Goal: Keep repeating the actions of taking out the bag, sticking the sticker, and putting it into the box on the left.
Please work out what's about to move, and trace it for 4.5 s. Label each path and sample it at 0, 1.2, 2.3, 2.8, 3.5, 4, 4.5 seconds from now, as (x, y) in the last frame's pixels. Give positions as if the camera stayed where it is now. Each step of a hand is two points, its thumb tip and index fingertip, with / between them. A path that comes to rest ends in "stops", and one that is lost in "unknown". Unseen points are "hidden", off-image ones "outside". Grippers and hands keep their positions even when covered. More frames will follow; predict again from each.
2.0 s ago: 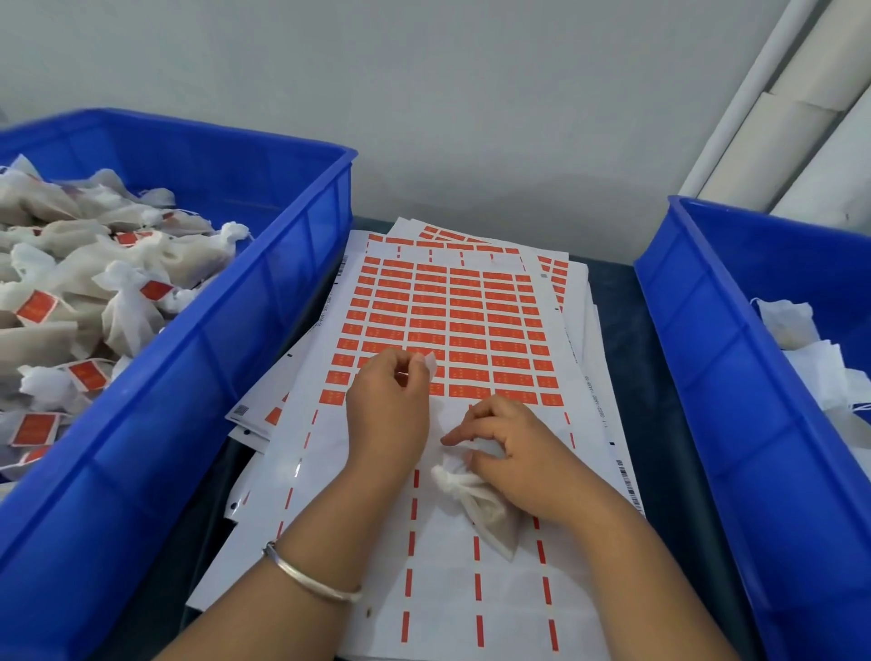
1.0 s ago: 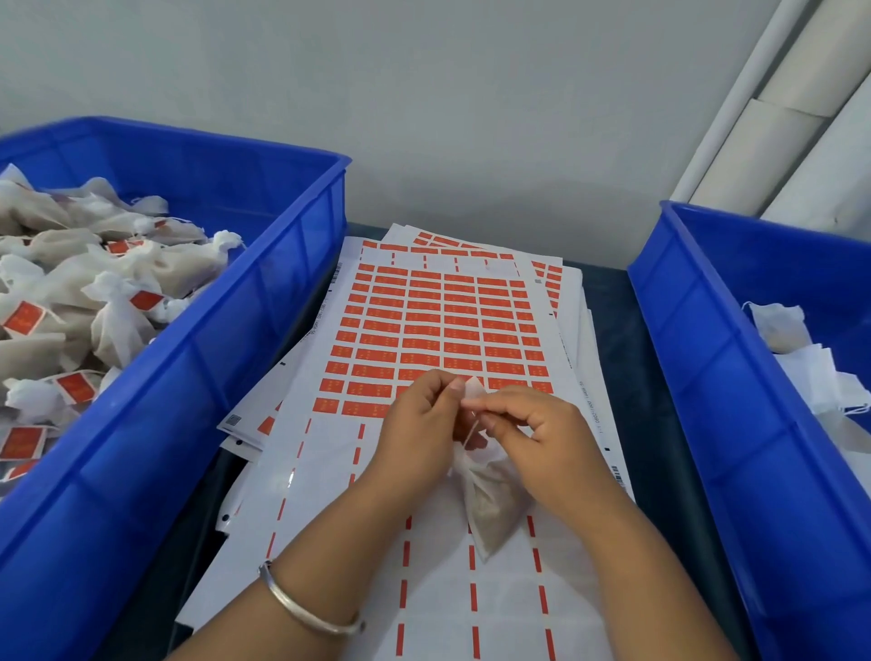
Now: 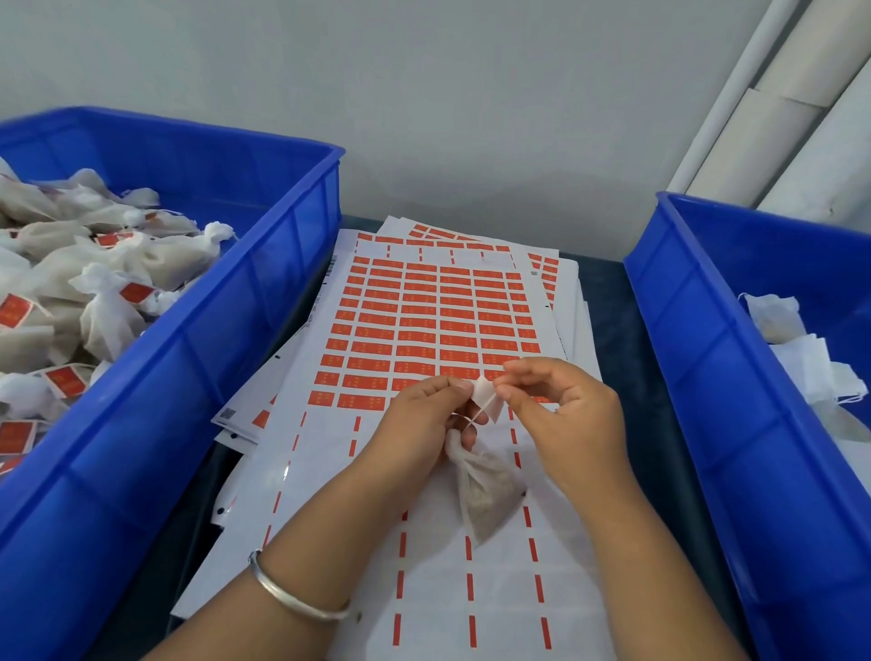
white drawstring sachet: (486, 491) (474, 489) (468, 478) (470, 474) (431, 354) (177, 194) hidden
red sticker label: (486, 397) (498, 404) (487, 398) (502, 388) (435, 365) hidden hidden
left hand: (465, 379)/(487, 393) (494, 390)/(503, 397) (480, 383)/(493, 386) (491, 396)/(487, 391) (416, 308)/(406, 306) (167, 166)/(163, 172) (326, 281)/(330, 258)
right hand: (493, 382)/(501, 371) (502, 372)/(511, 357) (475, 395)/(487, 359) (504, 382)/(511, 356) (511, 371)/(515, 342) (474, 407)/(465, 380) (438, 434)/(424, 418)

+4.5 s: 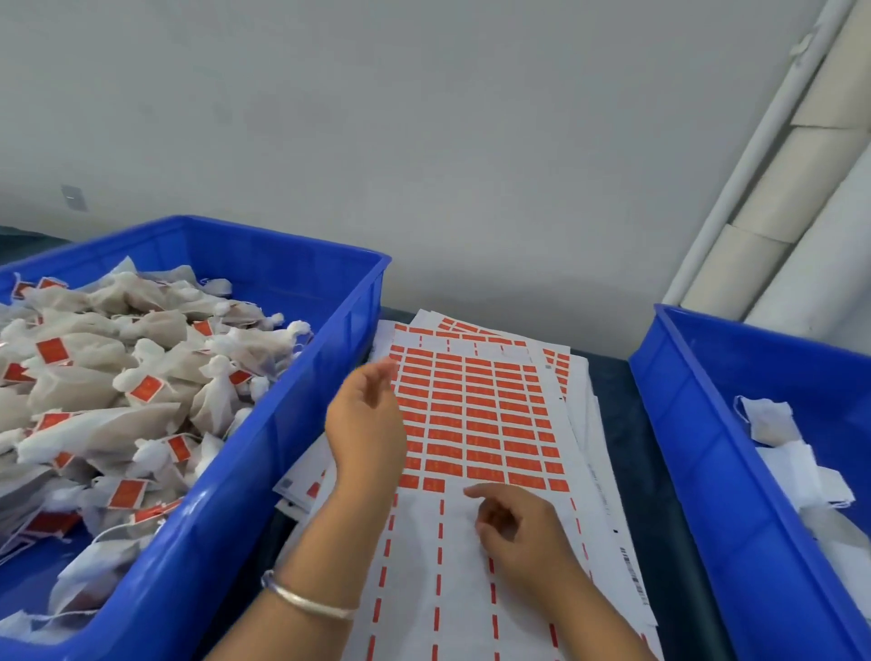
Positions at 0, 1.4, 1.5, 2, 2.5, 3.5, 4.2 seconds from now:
white drawstring sachet: hidden (845, 492) outside (520, 433) (508, 450) (509, 497) (534, 516)
left hand: (383, 374)/(388, 356) (445, 463)/(462, 463) (445, 465)/(463, 463) (448, 442)/(466, 445) (489, 451)/(505, 473) (497, 480)/(509, 500) (497, 481)/(498, 496)
right hand: (467, 515)/(457, 499) (868, 483)/(870, 502) outside (559, 396)/(548, 402) (483, 477)/(492, 462) (507, 473)/(494, 458) (527, 479)/(529, 473)

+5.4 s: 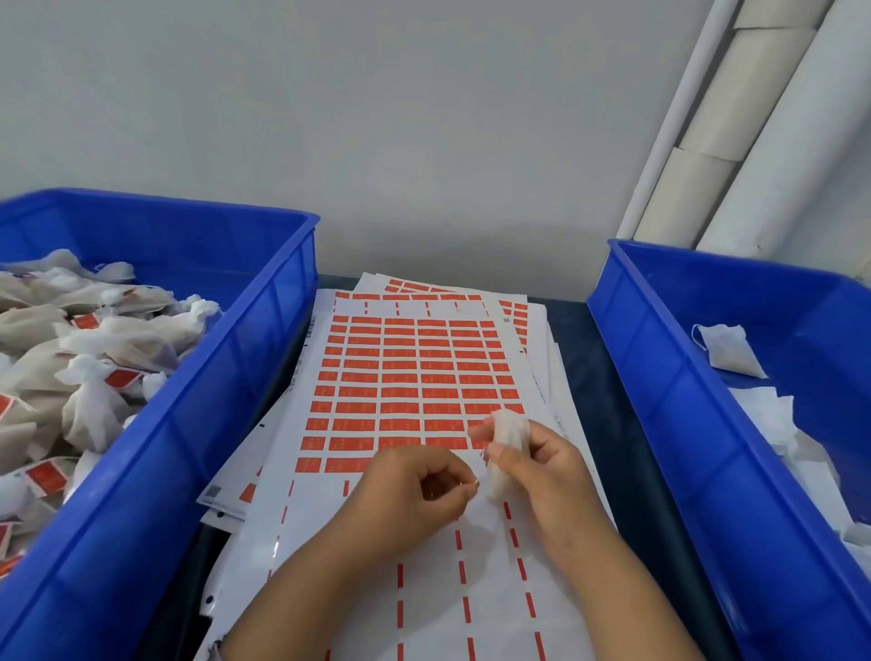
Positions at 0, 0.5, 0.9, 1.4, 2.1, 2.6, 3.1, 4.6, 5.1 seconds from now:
white drawstring sachet: (506, 450) (476, 500) (472, 483) (474, 478) (495, 486) (480, 490) (484, 487) (490, 498) (480, 509)
left hand: (476, 482)/(484, 487) (457, 441)/(466, 450) (448, 436)/(456, 441) (449, 446)/(459, 452) (482, 463)/(491, 449) (473, 459)/(463, 441) (441, 461)/(448, 467) (446, 439)/(450, 443) (424, 415)/(424, 414)
right hand: (483, 431)/(476, 421) (443, 488)/(440, 479) (449, 458)/(463, 440) (456, 445)/(460, 443) (483, 439)/(475, 421) (468, 444)/(464, 434) (471, 443)/(462, 438) (458, 445)/(461, 438) (465, 447)/(443, 426)

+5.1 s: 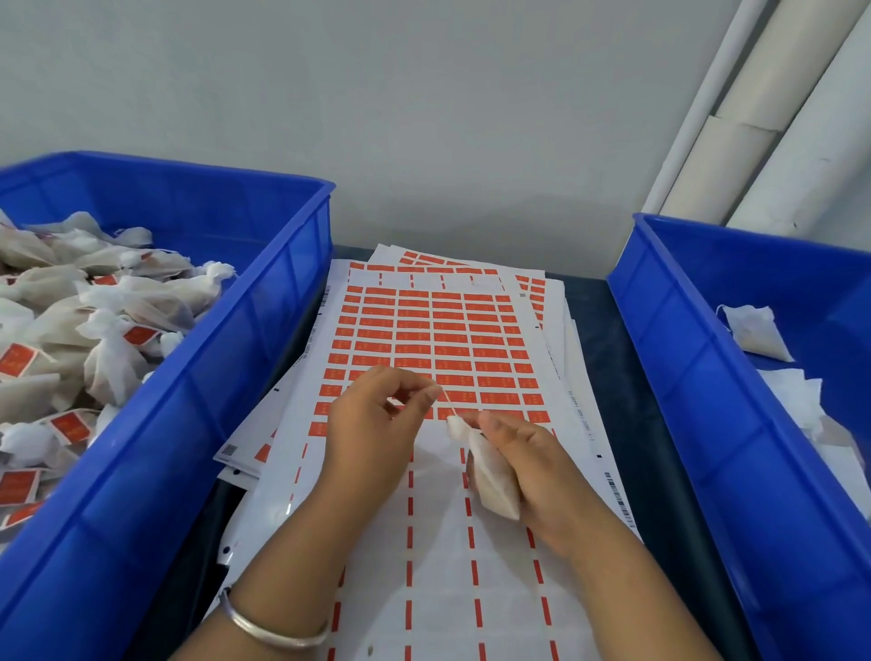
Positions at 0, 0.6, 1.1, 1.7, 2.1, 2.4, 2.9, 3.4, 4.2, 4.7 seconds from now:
white drawstring sachet: (491, 476) (471, 488) (466, 492) (465, 495) (467, 499) (467, 499) (467, 498) (467, 500) (481, 486) (475, 491)
red sticker label: hidden (401, 434) (401, 434) (401, 434) (403, 434) (405, 433) (407, 436) (406, 436) (441, 376) (490, 402)
left hand: (437, 383)/(438, 381) (419, 380)/(418, 368) (428, 443)/(405, 397) (416, 443)/(403, 414) (418, 434)/(408, 416) (401, 426)/(398, 416) (411, 432)/(401, 410) (403, 422)/(399, 422) (426, 349)/(435, 360) (468, 379)/(490, 388)
right hand: (479, 413)/(457, 393) (480, 418)/(463, 405) (476, 424)/(465, 407) (467, 421)/(464, 415) (471, 427)/(470, 423) (471, 426)/(468, 421) (471, 425)/(470, 420) (471, 427)/(467, 420) (508, 412)/(494, 399) (513, 400)/(509, 403)

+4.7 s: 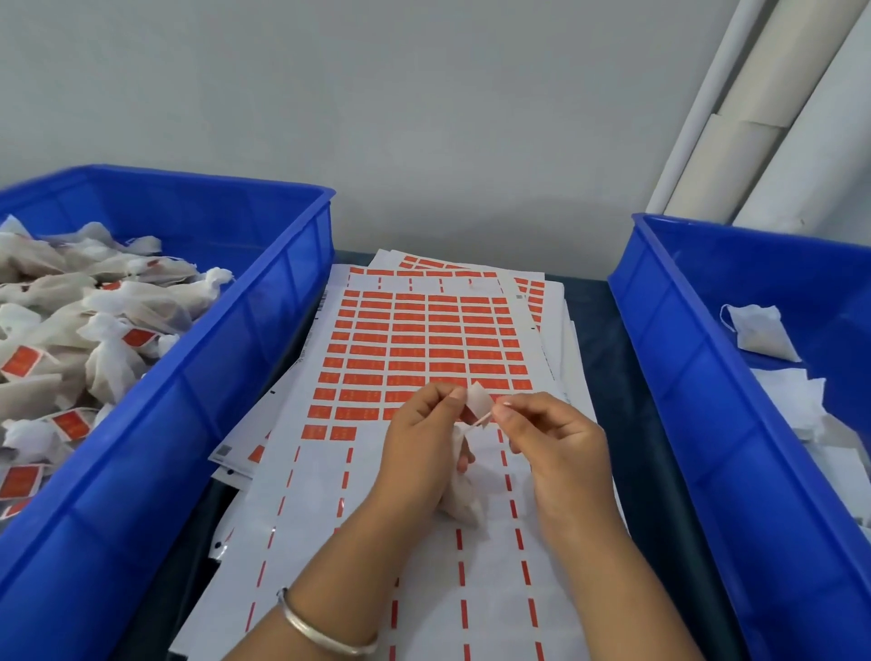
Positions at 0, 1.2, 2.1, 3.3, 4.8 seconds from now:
white drawstring sachet: (460, 491) (458, 503) (462, 501) (456, 501) (163, 310)
red sticker label: (478, 402) (516, 420) (517, 432) (506, 432) (182, 179)
left hand: (456, 380)/(477, 388) (513, 410)/(517, 408) (529, 440)/(516, 423) (508, 409)/(508, 414) (147, 183)/(161, 183)
right hand: (497, 400)/(494, 403) (517, 397)/(507, 386) (522, 398)/(508, 381) (514, 402)/(500, 387) (518, 399)/(492, 399)

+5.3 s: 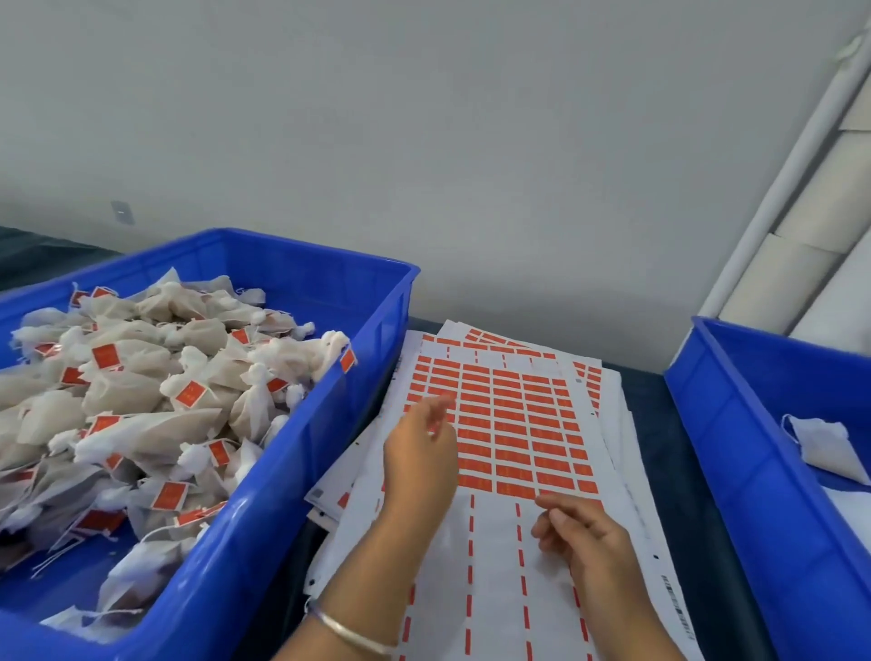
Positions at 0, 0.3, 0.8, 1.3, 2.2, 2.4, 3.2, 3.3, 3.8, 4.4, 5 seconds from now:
white drawstring sachet: hidden hidden hidden hidden hidden outside (561, 456) (557, 471) (536, 466) (554, 493) (532, 503)
left hand: (446, 413)/(447, 389) (478, 475)/(488, 468) (496, 496)/(492, 481) (493, 498)/(494, 486) (490, 499)/(495, 492) (491, 498)/(495, 491) (486, 467)/(487, 454) (481, 453)/(479, 438) (522, 491)/(523, 481) (527, 482)/(539, 506) (491, 476)/(497, 510)
right hand: (550, 510)/(532, 506) (504, 521)/(491, 506) outside (857, 503)/outside (845, 559)/outside (849, 513)/outside (593, 406)/(588, 414) (563, 430)/(565, 435) (517, 467)/(506, 489) (513, 492)/(512, 468) (538, 482)/(543, 473)

